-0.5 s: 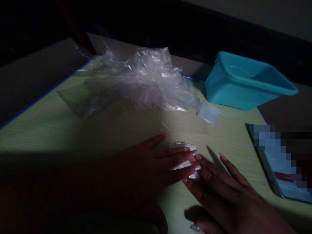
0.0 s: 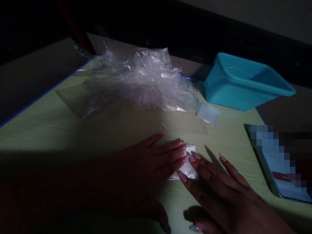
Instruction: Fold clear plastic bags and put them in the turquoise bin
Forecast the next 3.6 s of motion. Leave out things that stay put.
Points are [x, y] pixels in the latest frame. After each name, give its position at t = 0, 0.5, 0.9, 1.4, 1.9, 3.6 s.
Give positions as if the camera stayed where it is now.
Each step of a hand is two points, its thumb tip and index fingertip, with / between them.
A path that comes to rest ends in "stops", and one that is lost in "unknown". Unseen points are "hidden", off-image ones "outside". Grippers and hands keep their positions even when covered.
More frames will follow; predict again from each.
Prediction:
small folded clear plastic bag: [186, 164] [182, 162] [181, 162] [184, 166] [183, 165] [177, 141]
left hand: [171, 213]/[188, 160] [167, 219]/[191, 171] [167, 226]/[193, 179] [179, 220]/[189, 158] [169, 227]/[190, 178] [168, 138]/[166, 146]
right hand: [197, 210]/[181, 177] [201, 203]/[190, 163] [196, 197]/[185, 158] [194, 197]/[188, 154] [197, 193]/[193, 152] [171, 147]/[183, 129]

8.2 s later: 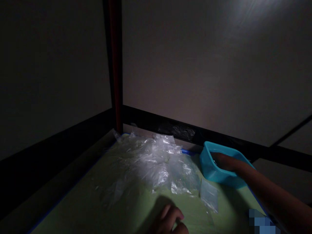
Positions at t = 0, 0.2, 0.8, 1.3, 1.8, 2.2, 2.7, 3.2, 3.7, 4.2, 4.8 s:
clear plastic bag: hidden hidden [166, 150] [175, 155] outside hidden outside outside outside outside outside

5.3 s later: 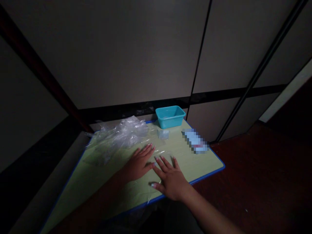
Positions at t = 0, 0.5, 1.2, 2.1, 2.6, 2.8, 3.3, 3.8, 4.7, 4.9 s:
clear plastic bag: [150, 174] [153, 175] [152, 174] [148, 170] [150, 173] [150, 174] [152, 174] [153, 173] [141, 175] [143, 177]
left hand: [152, 165]/[154, 149] [144, 192]/[147, 163] [145, 194]/[147, 167] [142, 153]/[140, 149] [140, 154]/[141, 147] [137, 156]/[145, 155] [147, 160]/[147, 163] [145, 169]/[147, 161] [138, 151]/[137, 153] [141, 162]/[141, 161]
right hand: [152, 187]/[152, 165] [172, 214]/[162, 193] [153, 218]/[150, 186] [152, 158]/[157, 145] [148, 160]/[151, 155] [152, 154]/[156, 157] [164, 155]/[162, 154] [162, 145]/[164, 146] [148, 177]/[142, 160] [161, 187]/[153, 171]

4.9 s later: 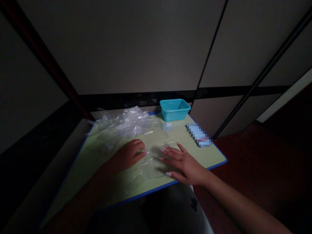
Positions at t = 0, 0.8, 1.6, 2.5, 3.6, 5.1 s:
clear plastic bag: [148, 166] [157, 162] [155, 156] [158, 154] [158, 154] [152, 156]
left hand: [146, 152]/[146, 151] [149, 174]/[154, 168] [145, 155]/[143, 159] [151, 150]/[148, 154] [154, 148]/[151, 149] [137, 165]/[136, 169]
right hand: [167, 176]/[159, 161] [170, 177]/[167, 171] [174, 150]/[174, 149] [175, 147]/[174, 142] [177, 147]/[174, 142] [166, 157]/[166, 143]

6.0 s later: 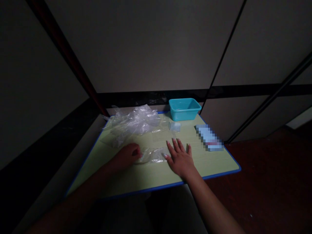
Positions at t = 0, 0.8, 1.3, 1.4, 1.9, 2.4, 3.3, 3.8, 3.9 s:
clear plastic bag: [155, 155] [156, 156] [154, 156] [155, 155] [156, 156] [155, 155] [169, 153] [160, 155] [158, 154]
left hand: [142, 156]/[138, 156] [141, 166]/[144, 159] [134, 164]/[136, 160] [142, 160]/[144, 153] [159, 154]/[156, 152] [151, 149]/[143, 151] [166, 165]/[166, 150] [152, 163]/[154, 148] [146, 162]/[146, 148]

